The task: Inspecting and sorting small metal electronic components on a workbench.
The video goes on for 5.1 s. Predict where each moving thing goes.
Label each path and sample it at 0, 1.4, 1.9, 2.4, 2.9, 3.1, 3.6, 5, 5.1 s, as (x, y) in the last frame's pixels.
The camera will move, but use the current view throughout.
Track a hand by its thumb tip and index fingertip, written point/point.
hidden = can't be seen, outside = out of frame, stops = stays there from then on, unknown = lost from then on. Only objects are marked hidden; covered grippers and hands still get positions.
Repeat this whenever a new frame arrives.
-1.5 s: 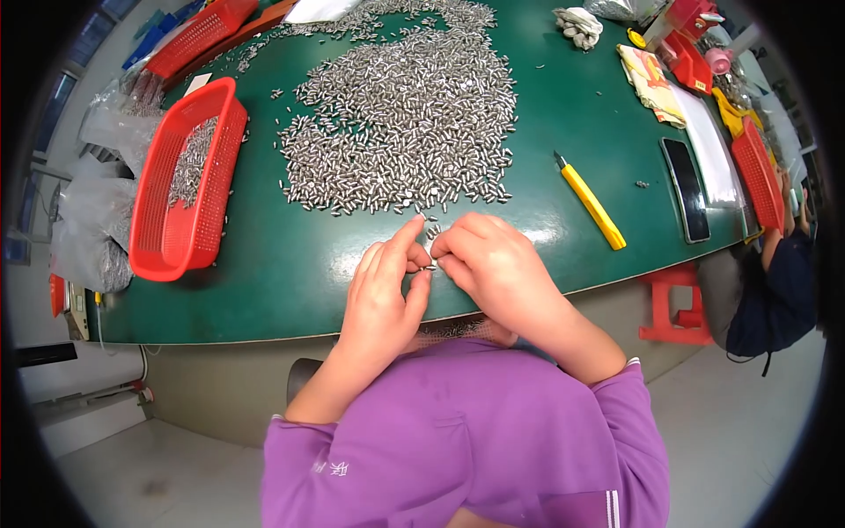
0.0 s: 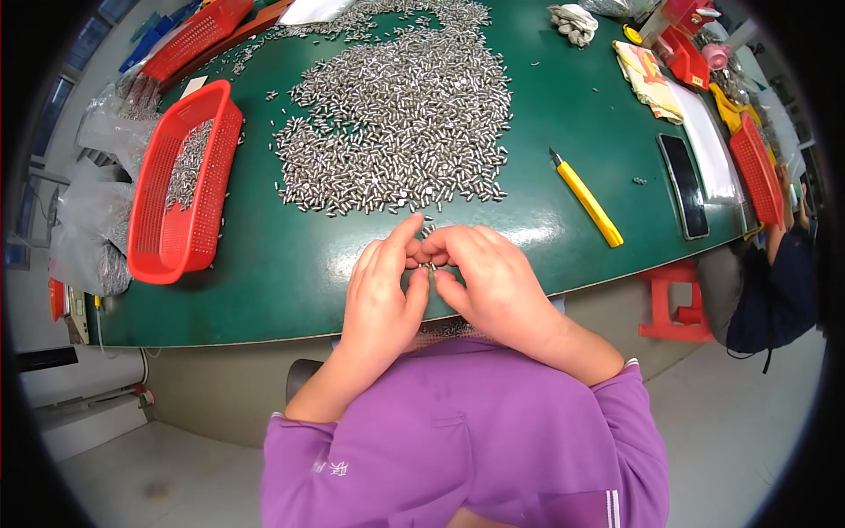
small bunch of silver metal pins: hidden hidden (426, 230) (426, 262) stops
left hand: (419, 272)/(420, 218) (403, 276)/(388, 209) (417, 251)/(411, 193) (416, 269)/(415, 214) (416, 274)/(415, 218) (417, 277)/(416, 218) (409, 271)/(414, 208) (417, 275)/(424, 213) (417, 275)/(423, 213)
right hand: (439, 275)/(432, 250) (430, 285)/(431, 264) (447, 248)/(442, 232) (442, 267)/(443, 254) (450, 266)/(445, 261) (450, 264)/(443, 257) (444, 261)/(430, 245) (466, 270)/(462, 261) (463, 266)/(457, 257)

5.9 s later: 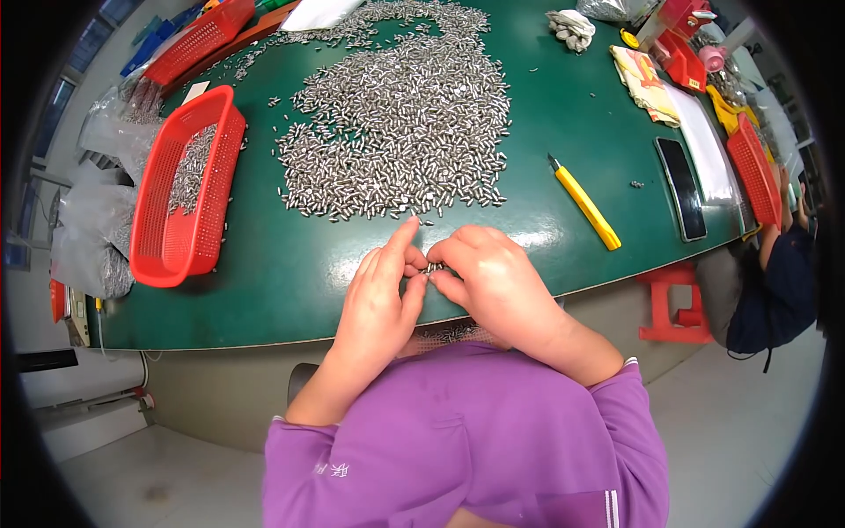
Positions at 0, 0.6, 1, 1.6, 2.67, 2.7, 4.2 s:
small bunch of silver metal pins: (432, 268) (426, 265) (427, 269) (430, 274) (453, 323) (451, 328) hidden
left hand: (416, 281)/(414, 219) (414, 271)/(406, 212) (417, 276)/(412, 220) (413, 280)/(410, 226) (414, 281)/(413, 226) (414, 279)/(412, 224) (410, 261)/(415, 207)
right hand: (444, 279)/(440, 261) (443, 271)/(439, 255) (439, 273)/(440, 262) (439, 280)/(447, 265) (459, 320)/(455, 307) (461, 324)/(456, 310) (451, 258)/(447, 247)

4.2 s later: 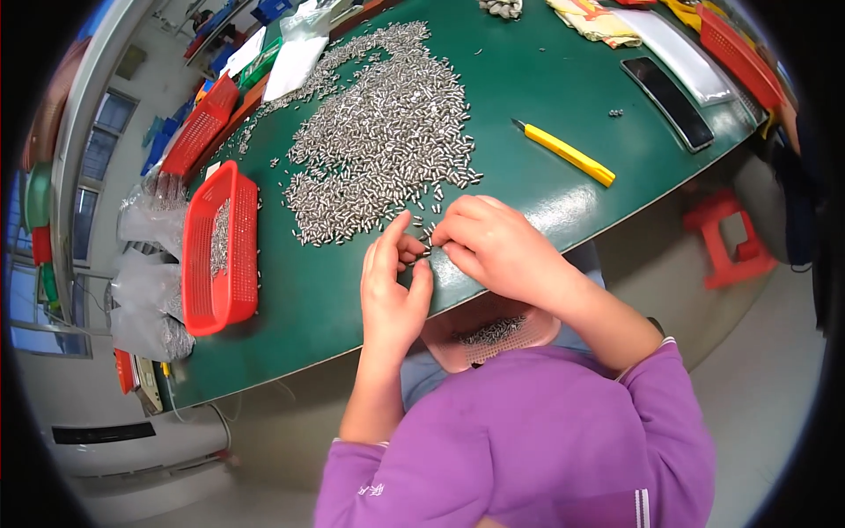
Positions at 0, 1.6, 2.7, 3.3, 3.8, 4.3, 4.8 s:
left hand: (421, 264)/(406, 212) (416, 255)/(406, 206) (432, 271)/(423, 221) (436, 282)/(428, 227) (439, 280)/(424, 222) (434, 276)/(427, 222) (434, 284)/(427, 228)

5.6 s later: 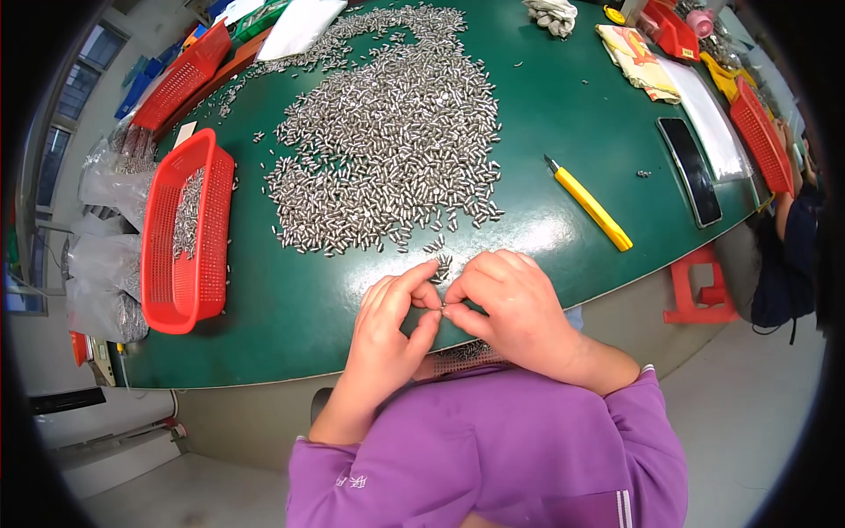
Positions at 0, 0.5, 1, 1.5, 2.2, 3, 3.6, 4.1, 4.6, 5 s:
left hand: (427, 312)/(434, 263) (424, 313)/(429, 260) (405, 310)/(405, 250) (424, 294)/(424, 242) (428, 292)/(424, 239) (431, 290)/(425, 240) (429, 296)/(426, 252) (428, 295)/(418, 242) (428, 295)/(423, 246) (427, 296)/(420, 248)
right hand: (452, 311)/(465, 303) (457, 315)/(463, 299) (440, 324)/(439, 305) (458, 293)/(454, 281) (456, 287)/(457, 278) (452, 290)/(445, 275) (456, 296)/(456, 287) (451, 294)/(452, 284) stops

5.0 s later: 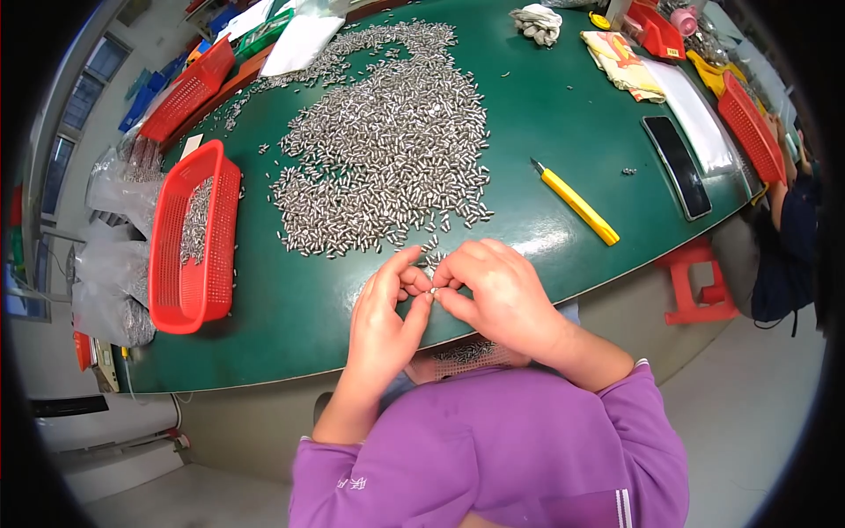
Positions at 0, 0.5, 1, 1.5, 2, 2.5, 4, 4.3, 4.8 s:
pink plastic mesh basket: (463, 355) (463, 355) (463, 355) (463, 355) (463, 355) (463, 355) (703, 357) (597, 113) (87, 226)
left hand: (425, 296)/(416, 249) (421, 299)/(413, 247) (394, 296)/(381, 239) (369, 277)/(337, 234) (420, 247)/(346, 199) (432, 227)/(390, 181) (360, 198)/(304, 170) (329, 193)/(284, 181) (298, 188)/(270, 181)
right hand: (445, 292)/(449, 283) (452, 292)/(451, 279) (443, 325)/(442, 315) (504, 239)/(503, 210) (462, 225)/(437, 201) (525, 298)/(514, 298) (734, 412)/(764, 356) unknown

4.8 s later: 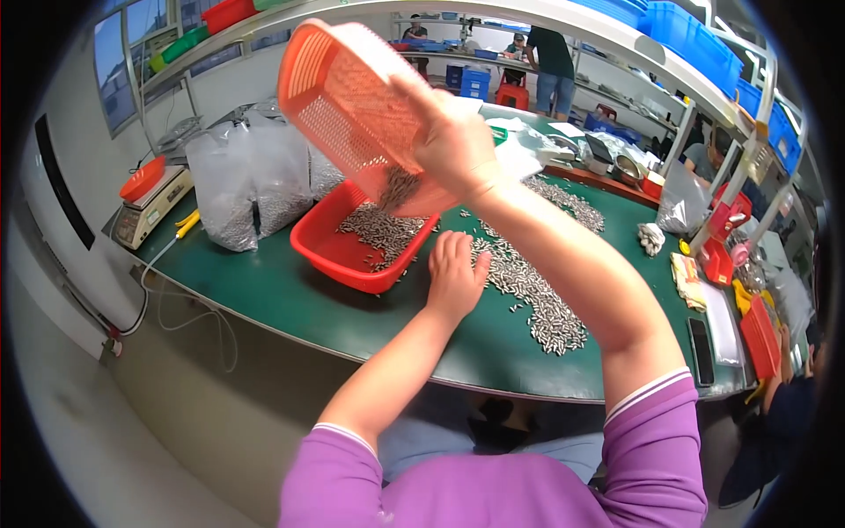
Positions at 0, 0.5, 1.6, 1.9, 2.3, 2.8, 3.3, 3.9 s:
pink plastic mesh basket: (372, 121) (502, 103) (569, 436) (533, 431) (560, 430) (512, 428) (508, 419) (541, 432)
left hand: (487, 255)/(468, 237) (478, 250)/(458, 231) (464, 246)/(431, 217) (469, 246)/(436, 216) unknown
right hand: (425, 122)/(396, 77) (570, 115)/(578, 65) (607, 449)/(614, 416) (575, 445)/(585, 410) (590, 450)/(608, 419) (556, 438)/(564, 411) (560, 432)/(576, 403) (586, 409)/(590, 396)

